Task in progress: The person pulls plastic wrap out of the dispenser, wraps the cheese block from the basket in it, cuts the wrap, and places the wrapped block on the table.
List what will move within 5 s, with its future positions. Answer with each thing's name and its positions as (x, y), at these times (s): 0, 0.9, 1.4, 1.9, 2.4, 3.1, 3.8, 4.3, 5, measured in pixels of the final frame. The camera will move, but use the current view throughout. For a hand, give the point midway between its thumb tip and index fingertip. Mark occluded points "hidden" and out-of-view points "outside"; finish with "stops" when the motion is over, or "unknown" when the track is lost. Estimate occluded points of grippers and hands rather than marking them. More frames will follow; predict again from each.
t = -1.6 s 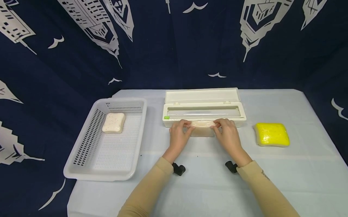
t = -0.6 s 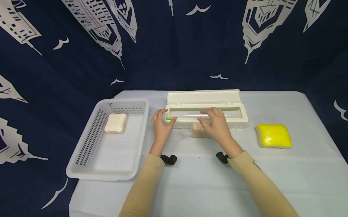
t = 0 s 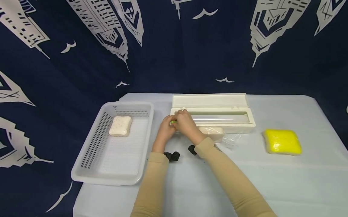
cream speckled block in plastic wrap: (212, 133) (212, 133) (212, 133) (212, 133) (212, 133) (212, 133) (214, 135) (215, 136) (214, 153)
green slide cutter: (173, 122) (189, 123) (228, 123) (252, 124) stops
left hand: (182, 121) (185, 121) (184, 121) (185, 121) (184, 121) (207, 130) (207, 132) (205, 134) (205, 146)
right hand: (176, 122) (193, 123) (229, 123) (257, 124) (238, 128) (225, 131) (225, 133) (227, 133) (228, 145)

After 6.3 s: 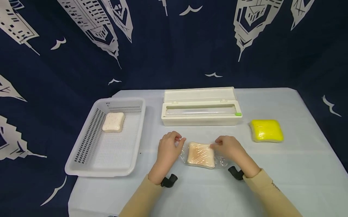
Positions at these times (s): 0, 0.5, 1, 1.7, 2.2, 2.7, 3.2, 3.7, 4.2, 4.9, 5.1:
left hand: (189, 143) (201, 170) (193, 160) (190, 145) (197, 141) (200, 146) (198, 158) (198, 161) (195, 171) (200, 178) (198, 170)
right hand: (217, 145) (203, 144) (207, 149) (209, 145) (204, 145) (205, 150) (206, 152) (207, 157) (212, 168) (205, 178) (205, 168)

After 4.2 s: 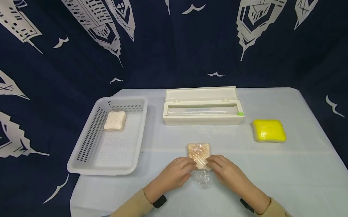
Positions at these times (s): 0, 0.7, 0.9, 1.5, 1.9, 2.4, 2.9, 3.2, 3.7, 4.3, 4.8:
cream speckled block in plastic wrap: (200, 156) (200, 155) (200, 156) (200, 156) (200, 156) (201, 156) (200, 156) (200, 156) (201, 157) (201, 158) (204, 147)
left hand: (198, 170) (203, 177) (200, 169) (198, 158) (197, 156) (195, 150) (193, 143) (193, 142) (202, 139) (212, 144) (204, 134)
right hand: (214, 167) (208, 177) (207, 167) (207, 158) (208, 155) (215, 158) (200, 172) (201, 161) (218, 159) (209, 168) (215, 152)

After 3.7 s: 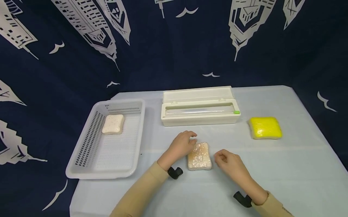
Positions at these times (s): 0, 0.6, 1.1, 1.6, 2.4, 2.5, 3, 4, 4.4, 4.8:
cream speckled block in plastic wrap: (199, 156) (199, 157) (202, 146) (200, 149) (199, 154) (199, 154) (199, 154) (202, 155) (245, 152) (272, 151)
left hand: (200, 138) (209, 142) (201, 134) (195, 151) (191, 154) (192, 154) (194, 155) (181, 145) stops
right hand: (216, 158) (208, 167) (213, 151) (214, 152) (213, 155) (213, 155) (210, 155) (213, 154) (256, 152) (285, 152)

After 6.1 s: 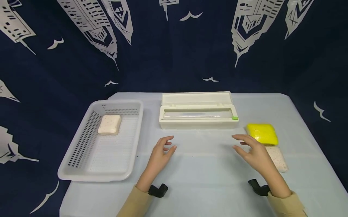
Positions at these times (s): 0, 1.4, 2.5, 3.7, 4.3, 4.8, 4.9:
clear plastic wrap sheet: hidden (197, 116) (189, 114) (194, 111) stops
left hand: (179, 141) (171, 117) (171, 108) (169, 107) (169, 109) stops
right hand: (239, 141) (231, 117) (208, 115) (225, 106) (245, 109) (231, 106) (229, 106)

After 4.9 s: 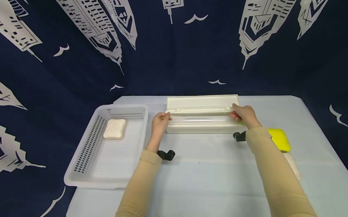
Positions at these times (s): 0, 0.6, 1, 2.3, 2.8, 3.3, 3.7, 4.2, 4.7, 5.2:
clear plastic wrap sheet: (202, 116) (204, 118) (206, 120) (205, 99) (206, 92) (208, 91) (212, 88) (210, 123) (209, 161) (208, 166)
left hand: (173, 115) (174, 117) (176, 118) (166, 88) (162, 81) (160, 78) (159, 73) (155, 119) (166, 179) (172, 192)
right hand: (236, 110) (239, 113) (240, 121) (247, 83) (254, 73) (263, 73) (273, 71) (274, 130) (263, 190) (254, 203)

